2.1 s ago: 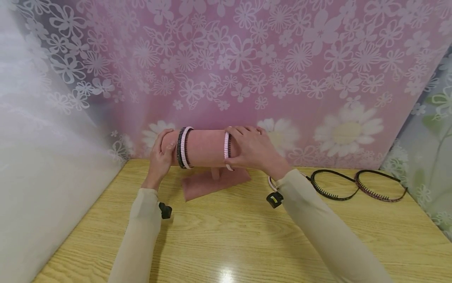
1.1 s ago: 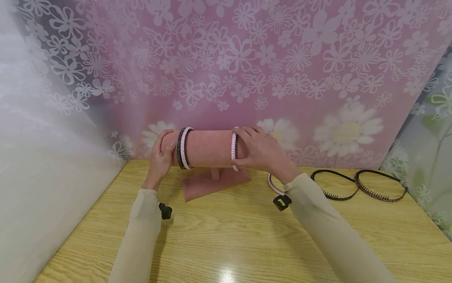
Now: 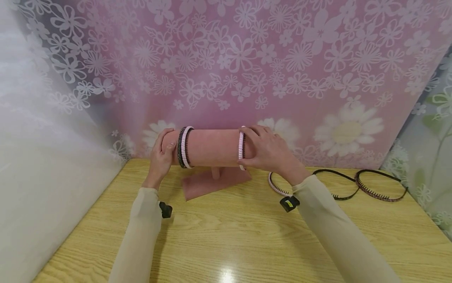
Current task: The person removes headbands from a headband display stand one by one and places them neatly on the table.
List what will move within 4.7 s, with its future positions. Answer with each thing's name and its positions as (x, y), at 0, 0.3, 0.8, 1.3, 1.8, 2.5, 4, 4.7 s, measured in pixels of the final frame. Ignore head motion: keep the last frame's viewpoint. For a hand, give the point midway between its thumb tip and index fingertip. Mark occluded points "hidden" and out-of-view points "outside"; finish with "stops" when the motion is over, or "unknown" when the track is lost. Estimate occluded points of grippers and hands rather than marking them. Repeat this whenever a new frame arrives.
pink toothed headband: (242, 148) (243, 148) (249, 146) (253, 145) (255, 143) (273, 146) (321, 179) (347, 195)
right hand: (244, 146) (246, 145) (251, 146) (255, 146) (262, 150) (281, 159) (324, 195) (349, 212)

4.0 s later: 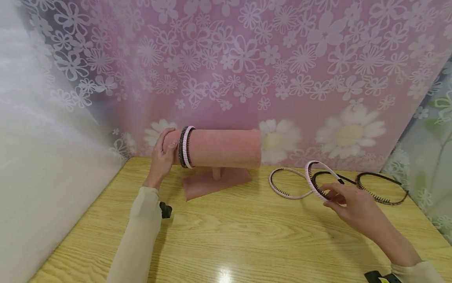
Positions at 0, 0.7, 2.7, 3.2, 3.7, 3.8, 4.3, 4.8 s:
pink toothed headband: (322, 181) (348, 198) hidden hidden (404, 226) stops
right hand: (326, 197) (349, 214) unknown

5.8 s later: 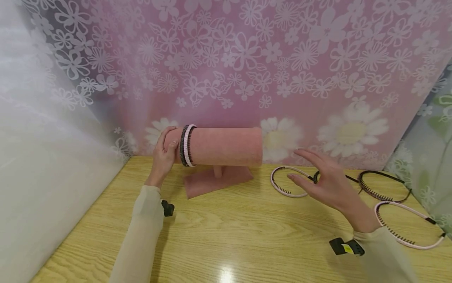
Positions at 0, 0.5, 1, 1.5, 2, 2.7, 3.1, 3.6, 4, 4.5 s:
right hand: (296, 165) (282, 160) (263, 156) (247, 151) (229, 146) (208, 146) (198, 146) (195, 145) (193, 145) (196, 141)

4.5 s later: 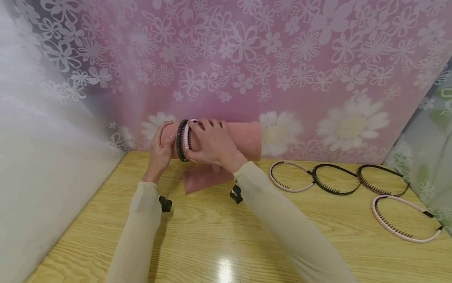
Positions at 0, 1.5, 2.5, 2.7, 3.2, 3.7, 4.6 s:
pink toothed headband: (187, 140) (193, 141) (202, 140) (204, 140) (211, 141) (216, 140) (228, 142)
right hand: (193, 136) (197, 136) (205, 137) (208, 138) (215, 138) (221, 139) (231, 139)

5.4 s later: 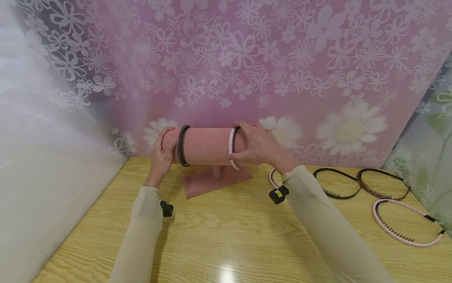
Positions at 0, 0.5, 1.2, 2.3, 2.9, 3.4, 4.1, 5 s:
pink toothed headband: (232, 146) (236, 146) (244, 146) (251, 145) (253, 143) (258, 142) (269, 146) (297, 177)
right hand: (236, 143) (240, 144) (248, 142) (255, 142) (261, 150) (265, 156) (276, 163) (299, 196)

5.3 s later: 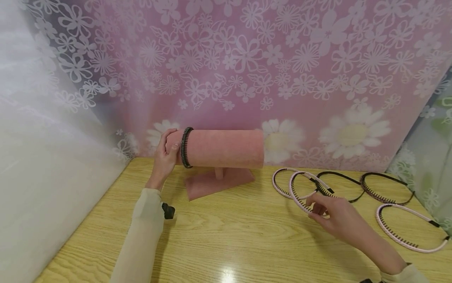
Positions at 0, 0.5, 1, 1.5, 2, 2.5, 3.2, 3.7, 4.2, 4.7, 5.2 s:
pink toothed headband: (309, 192) (323, 210) (339, 223) (345, 224) (349, 225) stops
right hand: (310, 211) (327, 230) (344, 242) (347, 244) (351, 246) (347, 231) (320, 193) (301, 176) (281, 162) (259, 151) (241, 147)

